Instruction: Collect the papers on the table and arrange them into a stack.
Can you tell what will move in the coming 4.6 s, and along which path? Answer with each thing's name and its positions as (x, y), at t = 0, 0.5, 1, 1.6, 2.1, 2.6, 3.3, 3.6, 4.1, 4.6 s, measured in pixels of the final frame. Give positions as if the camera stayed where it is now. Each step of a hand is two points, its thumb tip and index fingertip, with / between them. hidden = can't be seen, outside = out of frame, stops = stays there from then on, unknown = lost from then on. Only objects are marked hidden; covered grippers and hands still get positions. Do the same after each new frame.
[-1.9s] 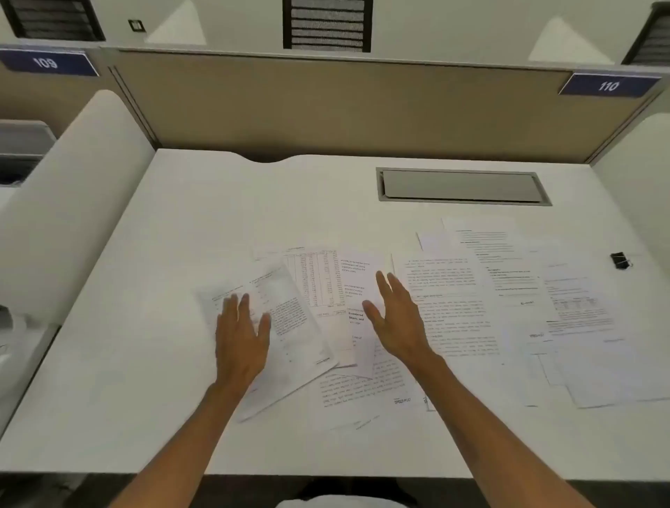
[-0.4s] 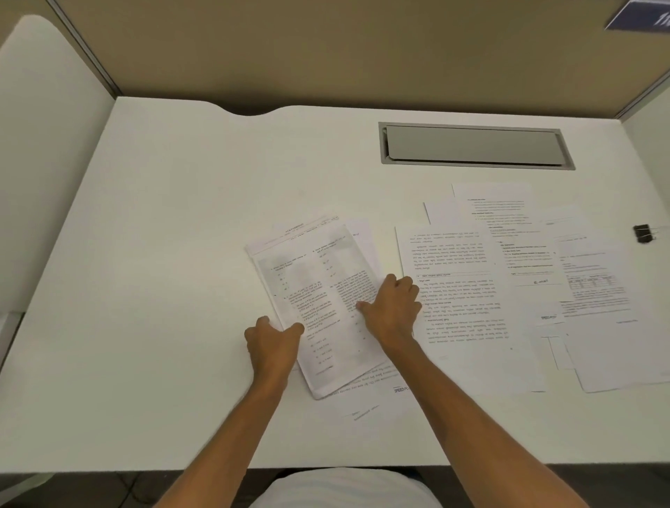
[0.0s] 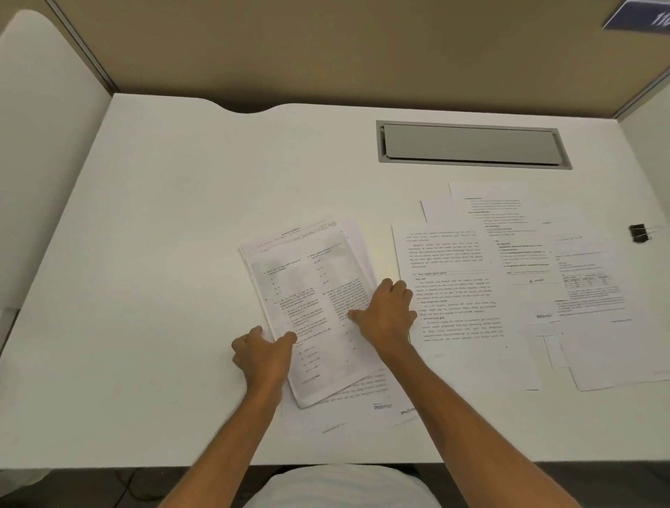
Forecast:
stack of printed papers: (313, 315) (317, 319) (316, 217) (333, 244) (340, 237) (378, 260) (464, 312) (467, 314) (468, 316) (497, 265)
left hand: (295, 332)/(265, 330) (287, 325)/(281, 323) (277, 265)/(267, 237) (278, 250)/(273, 233) (291, 264)/(292, 244) (326, 272)/(326, 271) (432, 309)/(430, 309) (432, 317)/(427, 311) (429, 315)/(409, 302) (445, 282)/(454, 264)
right hand: (348, 310)/(382, 289) (360, 306)/(370, 286) (383, 258)/(383, 231) (376, 251)/(381, 225) (379, 269)/(379, 240) (429, 279)/(434, 269) (506, 319)/(514, 309) (505, 315)/(526, 297) (513, 318)/(507, 302) (548, 300)/(548, 274)

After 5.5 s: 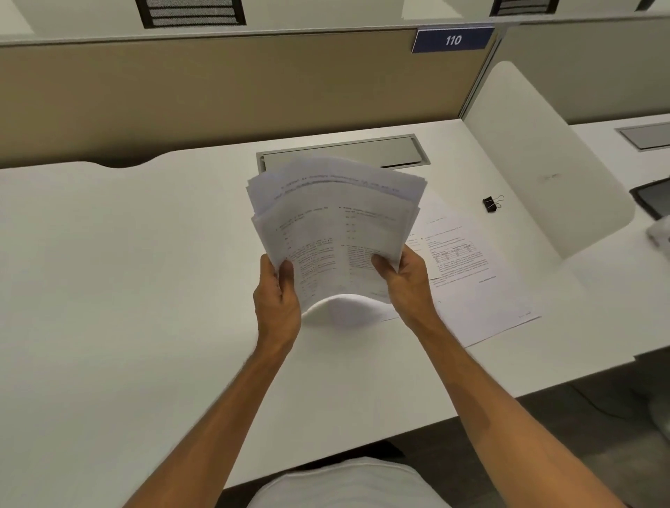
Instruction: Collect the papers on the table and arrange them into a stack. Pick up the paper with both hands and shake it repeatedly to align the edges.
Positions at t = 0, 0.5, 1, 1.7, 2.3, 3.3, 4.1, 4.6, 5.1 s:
stack of printed papers: (337, 236) (340, 249) (362, 246) (372, 254) (365, 268) (362, 229) (351, 211) (349, 211) (346, 215)
left hand: (287, 260)/(292, 254) (294, 290)/(293, 283) (312, 271)/(314, 266) (340, 265)/(338, 260) (330, 280)/(320, 269) (330, 254)/(322, 237) (317, 224)/(301, 207) (323, 224)/(298, 204) (309, 233)/(295, 215)
right hand: (374, 258)/(374, 245) (373, 283)/(375, 259) (405, 265)/(408, 254) (407, 258)/(408, 249) (406, 267)/(409, 253) (398, 238)/(394, 225) (390, 221)/(398, 204) (386, 226)/(393, 202) (391, 220)/(382, 202)

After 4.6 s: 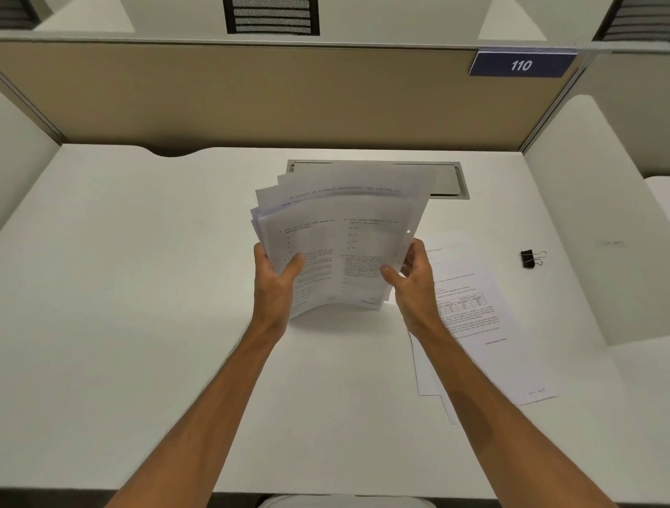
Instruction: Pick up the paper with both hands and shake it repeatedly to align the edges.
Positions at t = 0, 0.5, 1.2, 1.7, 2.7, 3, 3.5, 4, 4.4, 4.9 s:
stack of printed papers: (339, 246) (336, 249) (337, 252) (339, 250) (338, 252) (335, 259) (336, 267) (373, 281) (448, 312) (476, 331)
left hand: (305, 256)/(283, 231) (292, 261)/(282, 240) (295, 243)/(277, 234) (269, 201)/(274, 218) (272, 262)/(283, 257) (272, 282)/(284, 274) (274, 289)/(283, 285) (315, 291)/(318, 285) (397, 313)/(395, 306) (431, 326)/(432, 323)
right hand: (379, 269)/(394, 244) (387, 263)/(379, 243) (380, 250)/(388, 233) (398, 188)/(400, 218) (394, 255)/(385, 243) (394, 266)/(383, 252) (393, 283)/(382, 266) (431, 294)/(428, 289) (505, 314)/(499, 309) (512, 333)/(524, 323)

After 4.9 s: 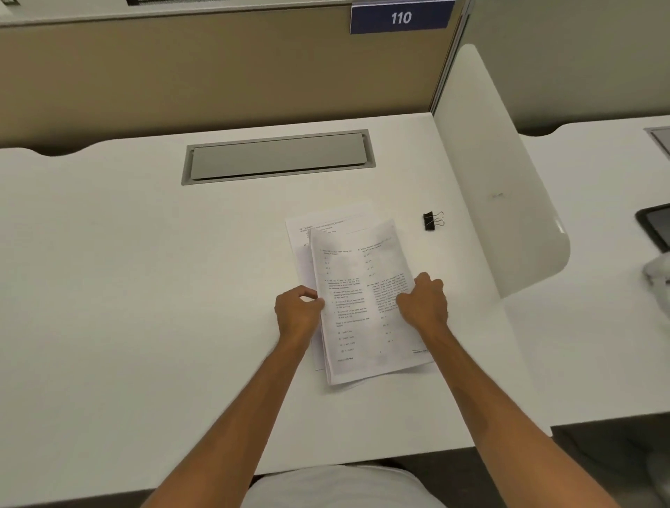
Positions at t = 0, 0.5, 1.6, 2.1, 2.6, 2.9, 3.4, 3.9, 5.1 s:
stack of printed papers: (366, 300) (351, 296) (320, 216) (310, 220) (304, 218) (301, 218) (303, 234) (303, 239) (315, 238)
left hand: (320, 300)/(319, 298) (304, 294)/(302, 295) (259, 253)/(259, 239) (268, 236)/(247, 217) (247, 195)/(235, 188) (246, 198)/(235, 195) (232, 190)/(229, 197) (222, 193)/(235, 212) (244, 235)/(249, 230)
right hand: (401, 297)/(417, 285) (394, 295)/(402, 297) (374, 242)/(370, 219) (361, 233)/(364, 217) (369, 123)/(376, 157) (360, 118)/(374, 147) (359, 145)/(370, 176) (346, 185)/(357, 182) (375, 224)/(370, 200)

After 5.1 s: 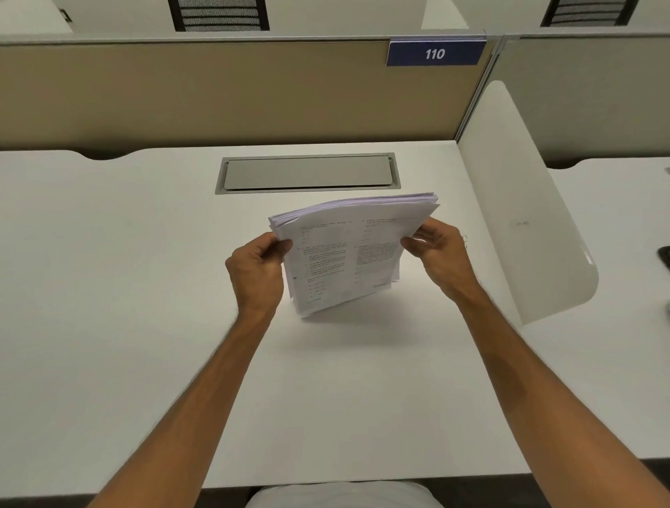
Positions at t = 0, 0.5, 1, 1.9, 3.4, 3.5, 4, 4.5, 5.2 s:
stack of printed papers: (349, 252) (342, 248) (335, 241) (344, 271) (324, 272) (324, 275) stops
left hand: (283, 245)/(288, 240) (275, 243)/(274, 255) (284, 262)/(288, 254) (273, 253)/(267, 239) (253, 292)/(252, 293) (251, 295)/(252, 290) (244, 264)/(247, 274) (238, 257)/(245, 267) (245, 299)/(249, 271)
right hand: (407, 243)/(403, 219) (399, 252)/(391, 238) (384, 269)/(375, 246) (390, 249)/(372, 235) (395, 280)/(392, 265) (391, 284)/(390, 268) (404, 250)/(401, 262) (401, 244)/(399, 254) (401, 276)/(393, 260)

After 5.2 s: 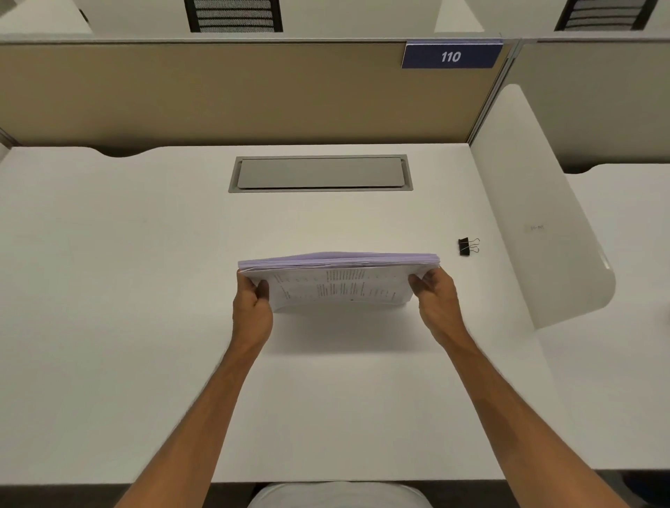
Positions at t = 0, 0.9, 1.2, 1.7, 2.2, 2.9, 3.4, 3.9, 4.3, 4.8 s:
stack of printed papers: (339, 280) (341, 274) (340, 272) (339, 274) (343, 273) (342, 271) (362, 262) (360, 262) (360, 270) (372, 333)
left hand: (259, 296)/(264, 269) (253, 298)/(265, 288) (257, 296)/(265, 284) (254, 290)/(264, 282) (242, 257)/(256, 261) (280, 273)/(283, 263) (293, 268)/(297, 266) (300, 272)/(301, 270) (295, 265)/(297, 258) (302, 260)/(301, 258)
right hand: (414, 277)/(407, 261) (417, 281)/(409, 267) (414, 285)/(406, 269) (417, 284)/(405, 264) (415, 305)/(406, 286) (430, 310)/(434, 281) (415, 273)/(408, 257) (407, 275)/(400, 262) (407, 280)/(400, 262) (414, 327)/(404, 311)

